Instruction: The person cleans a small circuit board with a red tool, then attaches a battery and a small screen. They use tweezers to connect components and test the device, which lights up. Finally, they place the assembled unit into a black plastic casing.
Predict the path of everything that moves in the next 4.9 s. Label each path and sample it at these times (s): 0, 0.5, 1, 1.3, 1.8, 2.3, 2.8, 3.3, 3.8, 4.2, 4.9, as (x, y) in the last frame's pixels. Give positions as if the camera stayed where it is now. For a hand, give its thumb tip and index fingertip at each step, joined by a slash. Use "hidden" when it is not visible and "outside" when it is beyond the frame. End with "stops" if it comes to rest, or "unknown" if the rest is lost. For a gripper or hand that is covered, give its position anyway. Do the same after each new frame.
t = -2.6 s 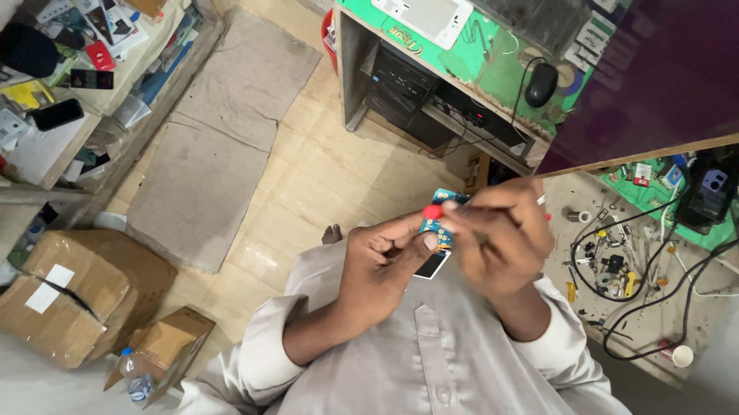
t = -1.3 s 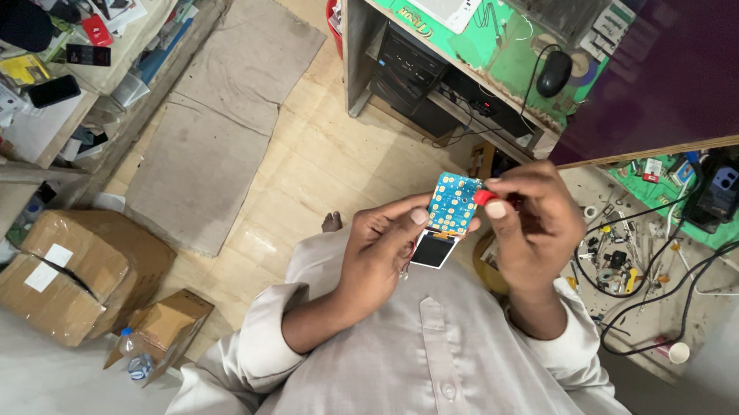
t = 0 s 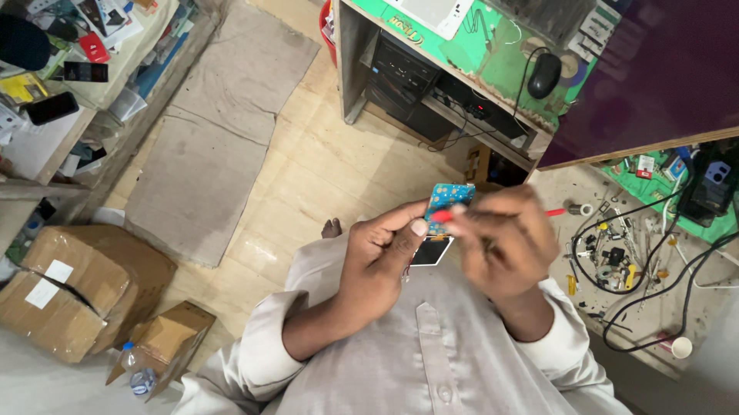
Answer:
blue circuit board with small screen: (441, 224) (443, 223) (440, 221) (442, 220) (440, 219) (439, 208) (439, 210) (435, 211) (431, 212) (432, 209) (440, 219)
red cleaning brush: (491, 214) (495, 209) (494, 201) (495, 200) (488, 206) (483, 221) (483, 224) (487, 216) (484, 218) (476, 222) (504, 214)
left hand: (424, 224)/(447, 204) (430, 221)/(449, 204) (430, 216)/(447, 202) (430, 215)/(448, 202) (425, 213)/(449, 202) (394, 202)/(433, 194) (401, 209)/(433, 202) (392, 212)/(427, 199) (394, 210)/(430, 192) (394, 212)/(429, 195) (416, 218)/(447, 197)
right hand: (447, 212)/(461, 217) (450, 202)/(465, 201) (450, 196)/(459, 187) (450, 194)/(458, 186) (441, 204)/(451, 192) (427, 229)/(431, 215) (426, 232)/(433, 220) (430, 219)/(442, 206) (428, 223)/(436, 209) (418, 228)/(424, 218) (485, 212)/(492, 184)

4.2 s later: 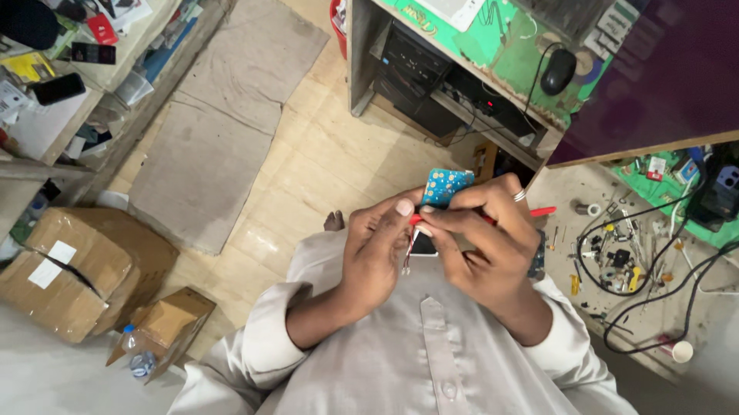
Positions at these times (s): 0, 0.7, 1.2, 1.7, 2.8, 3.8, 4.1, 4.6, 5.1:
blue circuit board with small screen: (440, 202) (449, 212) (452, 211) (455, 207) (465, 203) (456, 228) (460, 230) (458, 230) (453, 230)
red cleaning brush: (485, 216) (514, 209) (515, 210) (515, 211) (496, 225) (498, 230) (505, 232) (508, 228) (510, 228)
left hand: (402, 203)/(437, 187) (424, 210)/(456, 190) (439, 216)/(457, 189) (424, 216)/(453, 189) (436, 223)/(462, 201) (436, 230)/(462, 212) (443, 237)/(472, 217) (443, 244)/(467, 218) (437, 244)/(462, 220)
right hand: (425, 220)/(433, 210) (494, 206)/(502, 179) (471, 202)/(481, 191) (475, 196)/(486, 189) (453, 213)/(456, 204) (449, 220)/(458, 210) (460, 219)/(473, 205) (464, 218)/(477, 202) (455, 219)/(469, 205)

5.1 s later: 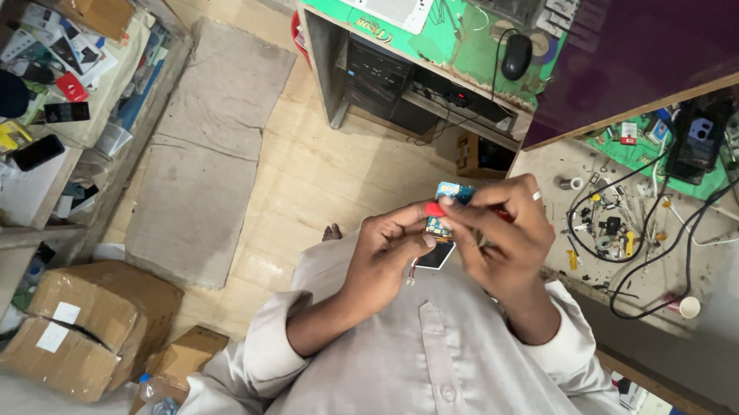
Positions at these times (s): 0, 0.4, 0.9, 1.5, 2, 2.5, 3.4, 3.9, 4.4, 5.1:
blue circuit board with small screen: (441, 226) (441, 225) (440, 225) (442, 211) (451, 211) (459, 224) (475, 235) (503, 240) (507, 245) (513, 237)
red cleaning brush: (494, 214) (493, 211) (496, 205) (487, 205) (513, 196) (586, 208) (616, 221) (628, 221) stops
dark blue phone board: hidden hidden hidden hidden hidden (523, 235) (523, 235) (523, 230) (588, 234) (605, 226)
left hand: (427, 242)/(448, 215) (428, 240)/(450, 213) (427, 232)/(444, 225) (421, 233)/(443, 203) (436, 231)/(458, 202) (451, 224)/(471, 213) (465, 235)/(473, 228) (496, 243)/(500, 232) (500, 246)/(502, 233) (500, 234)/(507, 223)
right hand: (439, 215)/(449, 200) (440, 212)/(452, 202) (438, 211)/(447, 200) (431, 222)/(439, 215) (442, 227)/(450, 223) (544, 210)/(552, 196) (570, 215)/(585, 203) (504, 232)/(533, 214) (569, 230)/(606, 223) (528, 237)/(535, 220)

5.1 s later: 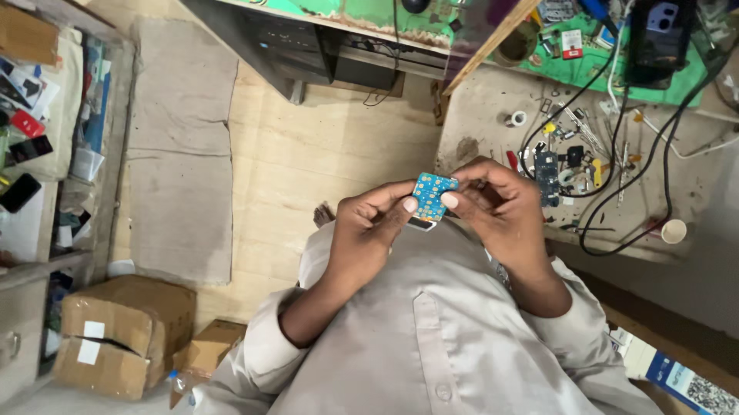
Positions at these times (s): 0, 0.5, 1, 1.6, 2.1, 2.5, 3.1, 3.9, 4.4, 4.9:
blue circuit board with small screen: (431, 201) (463, 180) (466, 192) (472, 207) (437, 203) (431, 204) (452, 209) (436, 221) (437, 224) (430, 224)
red cleaning brush: (515, 166) (515, 166) (515, 166) (515, 166) (515, 166) (519, 167) (577, 171) (474, 222) (465, 228) (454, 229)
left hand: (413, 201)/(425, 185) (353, 170)/(365, 136) (446, 211)/(445, 172) (458, 214)/(462, 202) (444, 206)/(447, 191) (441, 208)/(446, 195) (441, 207)/(455, 193) (426, 209)/(429, 202) (418, 210)/(427, 206) (422, 214)/(430, 209)
right hand: (447, 197)/(451, 177) (485, 185)/(497, 172) (482, 197)/(493, 189) (482, 207)/(497, 201) (498, 176)/(502, 167) (510, 158)/(515, 154) (572, 167)/(550, 179) (474, 208)/(470, 229) (468, 218)/(456, 230) (474, 213)/(467, 233)

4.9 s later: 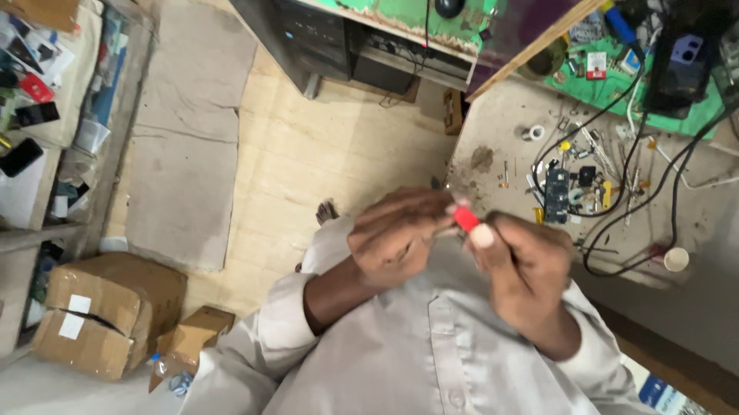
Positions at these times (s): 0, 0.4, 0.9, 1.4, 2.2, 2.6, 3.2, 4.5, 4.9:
blue circuit board with small screen: (448, 225) (447, 220) (386, 181) (300, 162) (119, 147) (3, 114) outside outside outside
red cleaning brush: (477, 231) (547, 158) (539, 165) (511, 179) hidden hidden hidden hidden hidden
left hand: (440, 214)/(450, 210) (445, 209)/(447, 203) (395, 175)/(394, 162) (303, 159)/(304, 140) (33, 181)/(22, 154) outside outside outside outside
right hand: (491, 218)/(481, 239) (543, 154)/(537, 159) (542, 150)/(552, 151) (369, 144)/(373, 138) (128, 146)/(99, 111) (9, 106)/outside outside outside outside

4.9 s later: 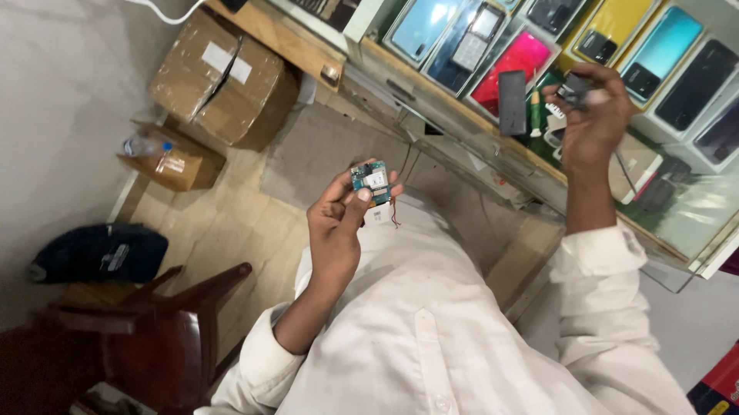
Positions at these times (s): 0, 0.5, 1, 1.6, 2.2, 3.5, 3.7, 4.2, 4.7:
blue circuit board with small screen: (373, 187) (327, 243) (277, 297) (287, 317) (271, 315) (269, 362) (267, 364) (271, 376) (270, 373)
black phone battery: (574, 90) (490, 207) (356, 297) (279, 339) (270, 340) (274, 370) (271, 372) (275, 382) (277, 377)
left hand: (366, 191)/(373, 163) (319, 245)/(331, 215) (268, 302)/(283, 274) (275, 316)/(297, 296) (263, 332)/(282, 302) (259, 392)/(273, 353) (258, 392)/(273, 353) (270, 385)/(257, 362) (251, 392)/(221, 374)
right hand: (586, 83)/(580, 64) (501, 193)/(494, 187) (356, 293)/(359, 284) (295, 345)/(272, 348) (266, 359)/(261, 349) (272, 377)/(276, 388) (268, 378)/(269, 389) (271, 393)/(282, 360) (271, 383)/(282, 372)

